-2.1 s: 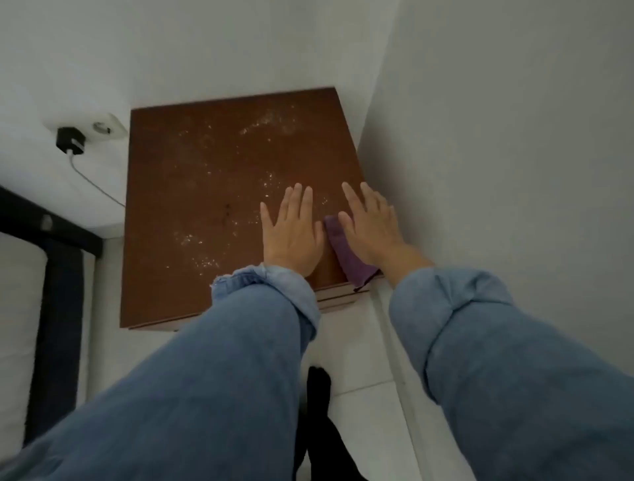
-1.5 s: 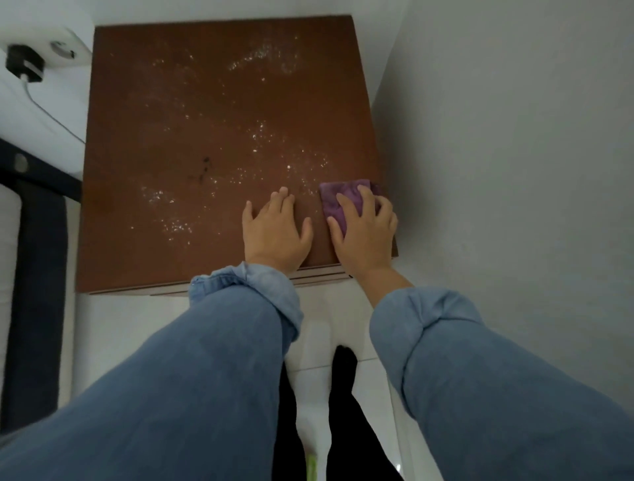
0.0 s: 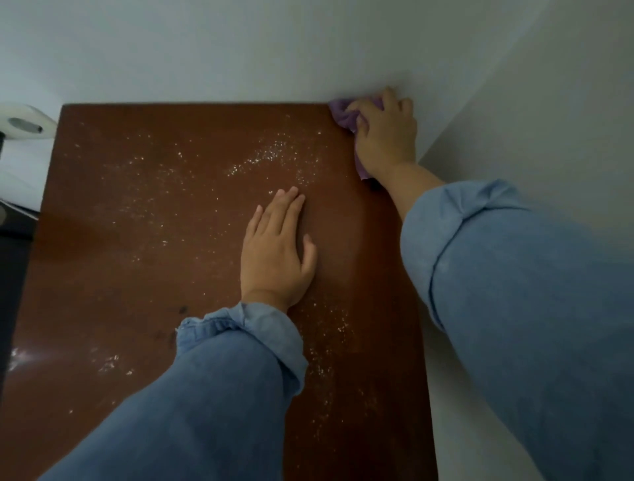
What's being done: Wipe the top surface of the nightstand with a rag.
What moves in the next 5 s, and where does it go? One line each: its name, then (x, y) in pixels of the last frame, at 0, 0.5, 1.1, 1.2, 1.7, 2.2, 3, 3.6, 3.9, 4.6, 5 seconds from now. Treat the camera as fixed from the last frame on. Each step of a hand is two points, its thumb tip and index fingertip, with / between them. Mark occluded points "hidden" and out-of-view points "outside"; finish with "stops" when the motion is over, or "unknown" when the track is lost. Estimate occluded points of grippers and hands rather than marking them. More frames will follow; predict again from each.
purple rag: (352, 124) (361, 276) (333, 210) (316, 158) (295, 137) (303, 356) (262, 121) (252, 313) (255, 411) (220, 121) (212, 209)
left hand: (306, 232)/(299, 194) (306, 232)/(301, 193) (260, 244)/(251, 196) (253, 251)/(245, 204) (248, 249)/(243, 205) (250, 252)/(244, 208) (211, 261)/(206, 213) (212, 258)/(205, 212) (190, 270)/(184, 224) (163, 274)/(158, 227) (162, 275)/(157, 228)
right hand: (361, 116)/(352, 112) (371, 271)/(360, 261) (349, 185)/(327, 177) (333, 136)/(314, 129) (313, 126)/(299, 122) (320, 348)/(309, 334) (281, 100)/(272, 95) (272, 305)/(259, 292) (258, 360)/(240, 369) (237, 107)/(229, 96) (224, 220)/(224, 191)

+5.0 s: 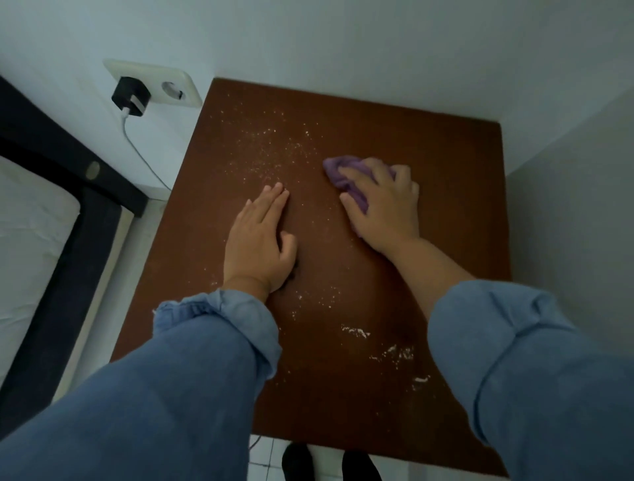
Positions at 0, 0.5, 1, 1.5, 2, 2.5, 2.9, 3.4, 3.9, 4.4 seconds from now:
purple rag: (349, 177) (301, 339) (342, 86) (317, 113) (295, 172) (290, 252) (264, 295) (272, 92) (249, 182) (224, 343)
left hand: (286, 228)/(284, 189) (255, 264)/(256, 217) (243, 235)/(238, 189) (251, 227)/(243, 184) (248, 227)/(240, 185) (245, 230)/(241, 187) (206, 248)/(201, 202) (208, 248)/(203, 203) (210, 249)/(205, 205) (177, 276)/(178, 218)
right hand: (344, 192)/(345, 168) (301, 321)/(300, 333) (330, 79)/(357, 82) (328, 113)/(319, 84) (287, 200)/(292, 158) (295, 286)/(287, 239) (250, 291)/(245, 290) (277, 96)/(266, 97) (257, 195)/(244, 179) (227, 337)/(209, 332)

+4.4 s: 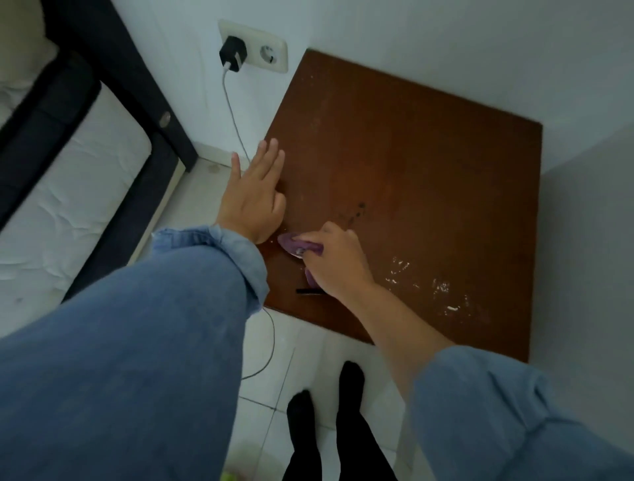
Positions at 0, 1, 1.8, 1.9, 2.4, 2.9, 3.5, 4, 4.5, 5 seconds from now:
purple rag: (302, 250) (318, 53) (303, 87) (307, 66) (281, 119) (273, 168) (245, 225) (243, 223) (234, 310) (325, 181)
left hand: (276, 191)/(279, 148) (278, 192)/(268, 159) (273, 190)/(260, 152) (272, 190)/(260, 152) (268, 194)/(254, 151) (226, 260)/(210, 229) (250, 289)/(208, 240) (234, 293)/(207, 247) (217, 288)/(210, 254) (256, 302)/(206, 254)
right hand: (306, 245)/(291, 240) (322, 52)/(326, 52) (300, 85)/(286, 80) (306, 63)/(294, 69) (282, 118)/(279, 109) (280, 164)/(267, 154) (248, 223)/(239, 209) (244, 222)/(234, 207) (221, 298)/(215, 300) (333, 185)/(316, 168)

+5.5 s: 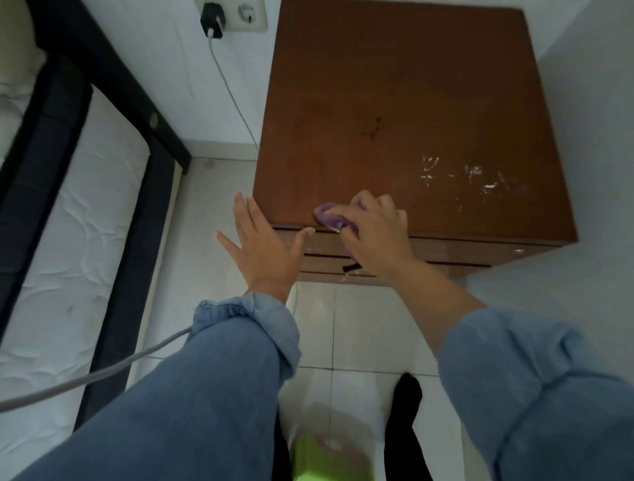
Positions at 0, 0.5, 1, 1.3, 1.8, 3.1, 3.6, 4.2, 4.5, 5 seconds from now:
purple rag: (335, 218) (413, 120) (382, 143) (394, 229) (466, 118) (493, 117) (498, 199) (570, 139) (533, 129) (546, 227)
left hand: (307, 226)/(246, 195) (361, 259)/(355, 211) (369, 272)/(355, 211) (378, 274)/(354, 213) (415, 274)/(430, 216) (458, 285)/(470, 219) (462, 288)/(469, 219) (484, 281)/(515, 224) (487, 281)/(516, 223) (501, 292)/(517, 226)
right hand: (344, 221)/(325, 214) (416, 116)/(392, 99) (392, 139)/(372, 140) (414, 229)/(386, 228) (481, 122)/(471, 92) (509, 112)/(487, 102) (519, 197)/(495, 194) (583, 144)/(554, 126) (542, 129)/(518, 126) (562, 226)/(539, 224)

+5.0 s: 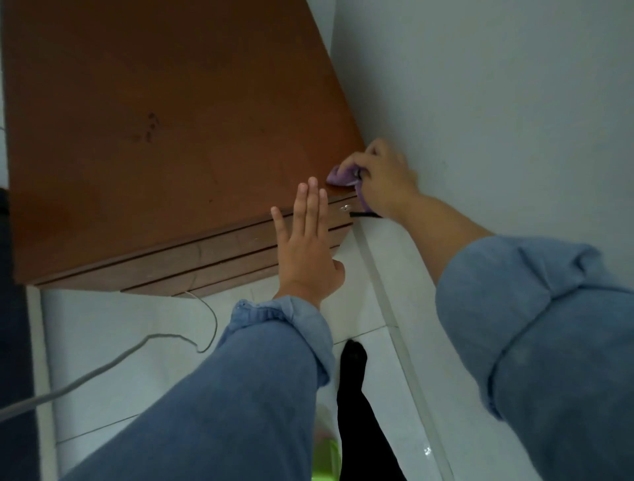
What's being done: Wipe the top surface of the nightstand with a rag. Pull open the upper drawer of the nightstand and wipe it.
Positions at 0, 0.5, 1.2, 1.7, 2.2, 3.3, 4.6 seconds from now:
purple rag: (349, 180) (378, 218) (354, 221) (352, 226) (363, 244) (235, 249) (92, 285)
wooden drawer with a lock: (213, 249) (213, 249) (227, 246) (229, 258) (227, 274) (213, 276) (216, 282)
left hand: (333, 256)/(317, 188) (250, 298)/(225, 240) (112, 289)/(36, 287) (82, 280)/(40, 284) (82, 311)/(38, 318) (58, 316)/(37, 302) (41, 330)/(48, 302)
right hand: (361, 174)/(341, 178) (380, 226)/(373, 197) (336, 215)/(367, 185) (350, 223)/(372, 189) (366, 235)/(380, 209) (238, 242)/(240, 222) (114, 294)/(89, 282)

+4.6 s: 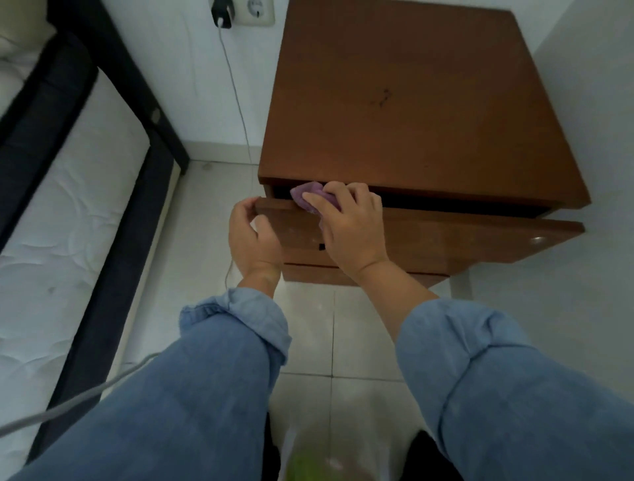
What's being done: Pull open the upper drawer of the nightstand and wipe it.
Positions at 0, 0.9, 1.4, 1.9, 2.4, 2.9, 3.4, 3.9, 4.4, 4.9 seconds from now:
purple rag: (315, 196) (300, 187) (298, 235) (344, 200) (357, 239) (411, 208) (412, 238) (433, 224) (508, 224) (458, 238)
left hand: (258, 220)/(262, 202) (258, 213)/(267, 191) (269, 220)/(267, 190) (298, 226)/(261, 198) (306, 237)/(281, 208) (380, 247)/(394, 207) (391, 241)/(407, 200) (401, 236)/(413, 197) (458, 246)/(480, 205) (455, 239)/(477, 202)
right hand: (328, 212)/(312, 193) (310, 205)/(294, 182) (315, 244)/(297, 236) (359, 210)/(351, 194) (371, 250)/(362, 235) (418, 219)/(421, 202) (414, 251)/(422, 238) (437, 231)/(446, 225) (508, 235)/(525, 221) (456, 247)/(465, 237)

